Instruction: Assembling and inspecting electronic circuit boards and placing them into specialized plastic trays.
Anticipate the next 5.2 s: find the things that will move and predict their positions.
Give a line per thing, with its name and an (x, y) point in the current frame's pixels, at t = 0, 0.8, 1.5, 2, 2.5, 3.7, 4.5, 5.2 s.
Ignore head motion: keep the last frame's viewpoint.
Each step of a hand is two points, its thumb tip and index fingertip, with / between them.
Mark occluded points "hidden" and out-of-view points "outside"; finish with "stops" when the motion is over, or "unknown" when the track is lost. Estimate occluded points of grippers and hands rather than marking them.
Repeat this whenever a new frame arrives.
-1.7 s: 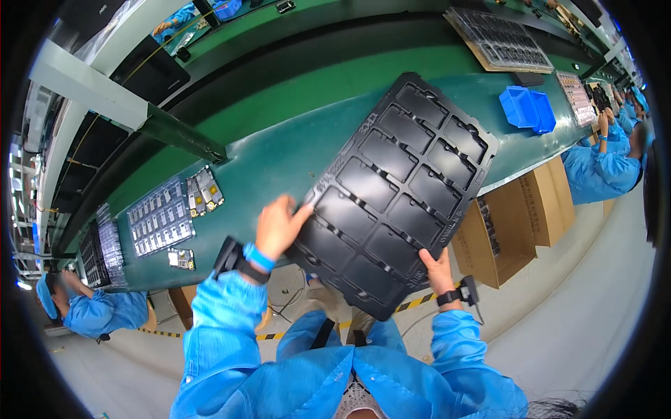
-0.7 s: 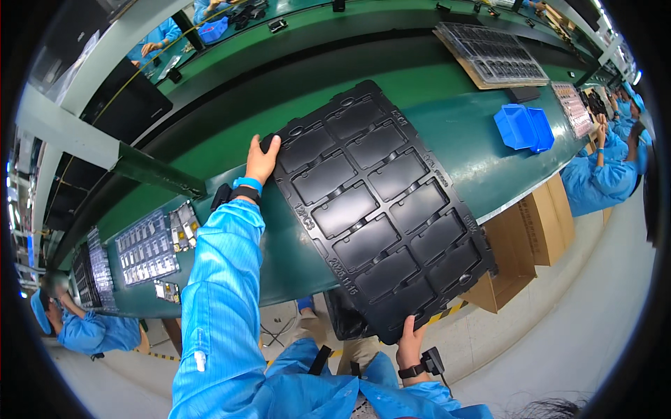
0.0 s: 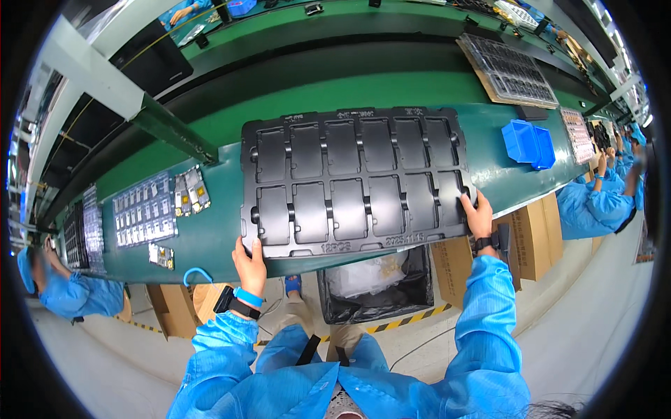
black plastic tray: (356, 180) (344, 182) (319, 184) stops
circuit board with yellow ring: (197, 189) (197, 189) (197, 189) (197, 189) (197, 189) (197, 189) (214, 187) (188, 198)
left hand: (257, 240)/(241, 236) (260, 252)/(244, 256) (136, 359)/(135, 358) (229, 388)/(229, 384) (185, 379)/(193, 379) (175, 310)/(175, 311) (170, 269)/(164, 252) (143, 254)/(142, 250)
right hand: (464, 197)/(475, 189) (455, 180)/(469, 179) (386, 285)/(389, 273) (298, 344)/(305, 350) (282, 290)/(291, 298) (287, 312)/(293, 313) (218, 200)/(227, 188) (109, 180)/(112, 166)

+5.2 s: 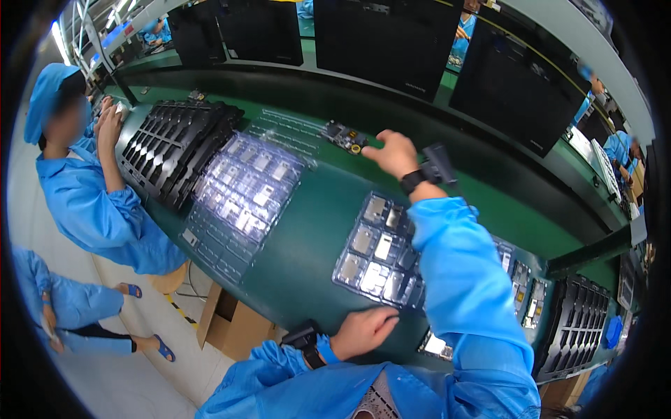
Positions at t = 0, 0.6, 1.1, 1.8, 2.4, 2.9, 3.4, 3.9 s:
circuit board with yellow ring: (344, 137) (344, 137) (459, 326) (442, 297) (456, 308) (461, 320) (462, 325) (463, 326)
small metal shield cover: (491, 254) (491, 254) (491, 254) (491, 254) (513, 265) (487, 320) (477, 321) (478, 320)
left hand: (397, 320)/(396, 312) (391, 319)/(392, 312) (439, 329)/(446, 325) (441, 325)/(435, 276) (448, 330)/(448, 284) (461, 336)/(461, 301) stops
right hand: (369, 150)/(384, 137) (408, 189)/(427, 141) (467, 349)/(509, 315) (491, 261)/(497, 257) (509, 257)/(512, 259) (491, 323)/(491, 318) (484, 321)/(485, 317) (484, 319)/(484, 316)

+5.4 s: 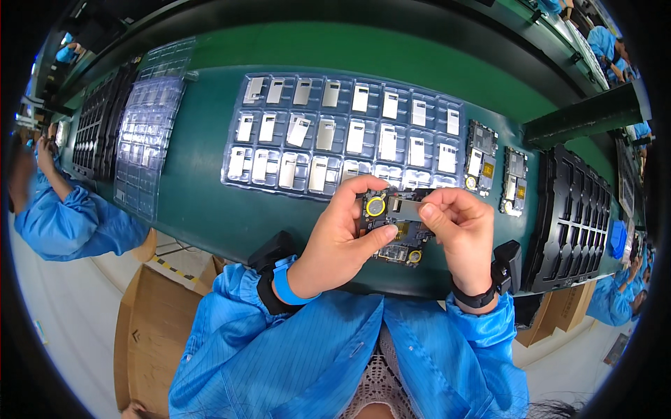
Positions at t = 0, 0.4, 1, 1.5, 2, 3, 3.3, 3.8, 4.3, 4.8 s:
circuit board with yellow ring: (398, 216) (398, 217) (392, 216) (389, 206) (400, 215) (402, 218) (401, 221) (411, 221) (556, 250) (548, 245)
circuit board with yellow ring: (398, 252) (398, 252) (398, 252) (398, 252) (398, 252) (398, 252) (398, 252) (398, 252) (402, 242) (388, 240)
small metal shield cover: (406, 208) (406, 210) (402, 212) (401, 202) (402, 210) (405, 209) (404, 212) (424, 219) (568, 249) (558, 238)
left hand: (394, 230)/(385, 185) (394, 232)/(386, 186) (385, 220)/(379, 192) (381, 217)/(372, 193) (379, 216)/(370, 189) (385, 205)/(380, 184) (391, 219)/(383, 189) (400, 220)/(398, 191) (381, 249)/(385, 206) (361, 262)/(371, 220)
right hand: (422, 207)/(424, 204) (422, 206)/(424, 205) (416, 207)/(428, 196) (412, 209)/(429, 199) (421, 205)/(454, 179) (416, 216)/(438, 185) (413, 221)/(431, 195) (448, 226)/(451, 208) (565, 267)/(563, 264) (556, 263)/(559, 264)

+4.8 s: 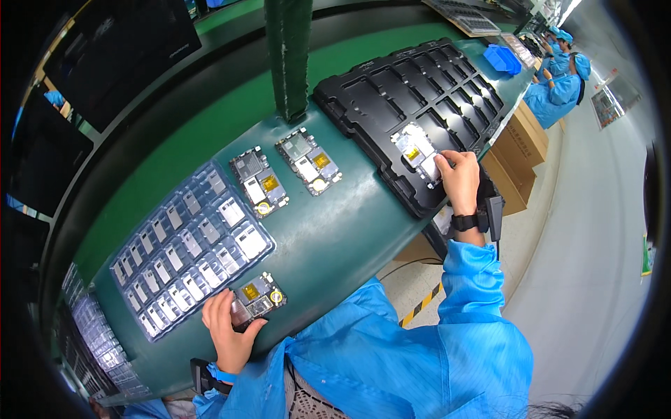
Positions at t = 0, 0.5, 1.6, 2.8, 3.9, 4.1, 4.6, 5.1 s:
circuit board with yellow ring: (255, 299) (260, 293) (183, 304) (153, 304) (188, 302) (189, 301) (192, 299) (194, 298)
small metal shield cover: hidden hidden hidden (202, 286) (173, 300) (174, 299) (179, 297) (181, 297)
left hand: (263, 324)/(231, 296) (268, 320)/(231, 293) (180, 320)/(151, 300) (165, 320)/(131, 316) (195, 318)/(157, 301) (199, 318)/(158, 299) (198, 317)/(162, 297) (200, 318)/(164, 296)
right hand: (443, 157)/(448, 153) (443, 154)/(452, 142) (174, 288)/(168, 261) (202, 295)/(209, 282) (172, 292)/(170, 286) (173, 290)/(171, 285) (176, 289)/(177, 284) (179, 290)/(179, 284)

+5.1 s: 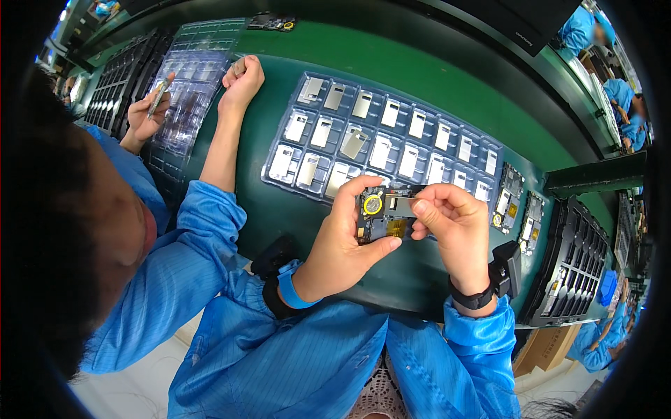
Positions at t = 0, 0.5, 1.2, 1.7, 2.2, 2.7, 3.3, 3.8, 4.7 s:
circuit board with yellow ring: (395, 214) (398, 213) (400, 211) (402, 215) (413, 217) (419, 216) (418, 199) (415, 198) (417, 207)
small metal shield cover: (402, 206) (401, 205) (401, 208) (398, 211) (399, 208) (404, 205) (403, 193) stops
left hand: (395, 241)/(380, 182) (398, 241)/(381, 182) (389, 219)/(381, 189) (386, 218)/(377, 193) (383, 214)/(373, 188) (385, 202)/(378, 181) (386, 199)/(371, 176) stops
right hand: (416, 203)/(416, 197) (415, 200)/(419, 197) (412, 205)/(430, 195) (410, 210)/(432, 200) (424, 209)/(453, 192) (421, 196)/(434, 183) (421, 209)/(429, 202) (417, 201)/(422, 197) (422, 193)/(450, 162)

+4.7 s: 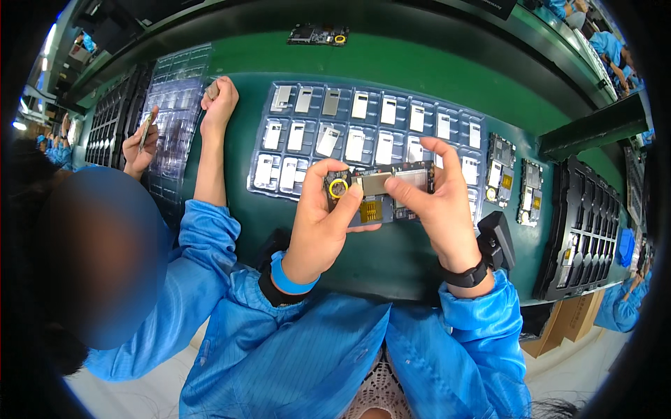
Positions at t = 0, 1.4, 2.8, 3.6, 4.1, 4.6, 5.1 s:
circuit board with yellow ring: (380, 194) (389, 200) (571, 253) (581, 259) stops
circuit board with yellow ring: (318, 35) (318, 35) (318, 35) (318, 35) (390, 43) (394, 123) (310, 144)
left hand: (357, 187)/(346, 166) (328, 159)/(365, 166) (381, 190)/(378, 173) (359, 191)/(356, 175) (359, 198)/(355, 182) (372, 199)/(368, 169) (275, 180)/(282, 157)
right hand: (394, 179)/(423, 142) (441, 166)/(418, 175) (571, 270)/(576, 267) (482, 104)/(491, 93) (405, 54)/(405, 25) (383, 150)/(383, 127) (428, 122)/(434, 120)

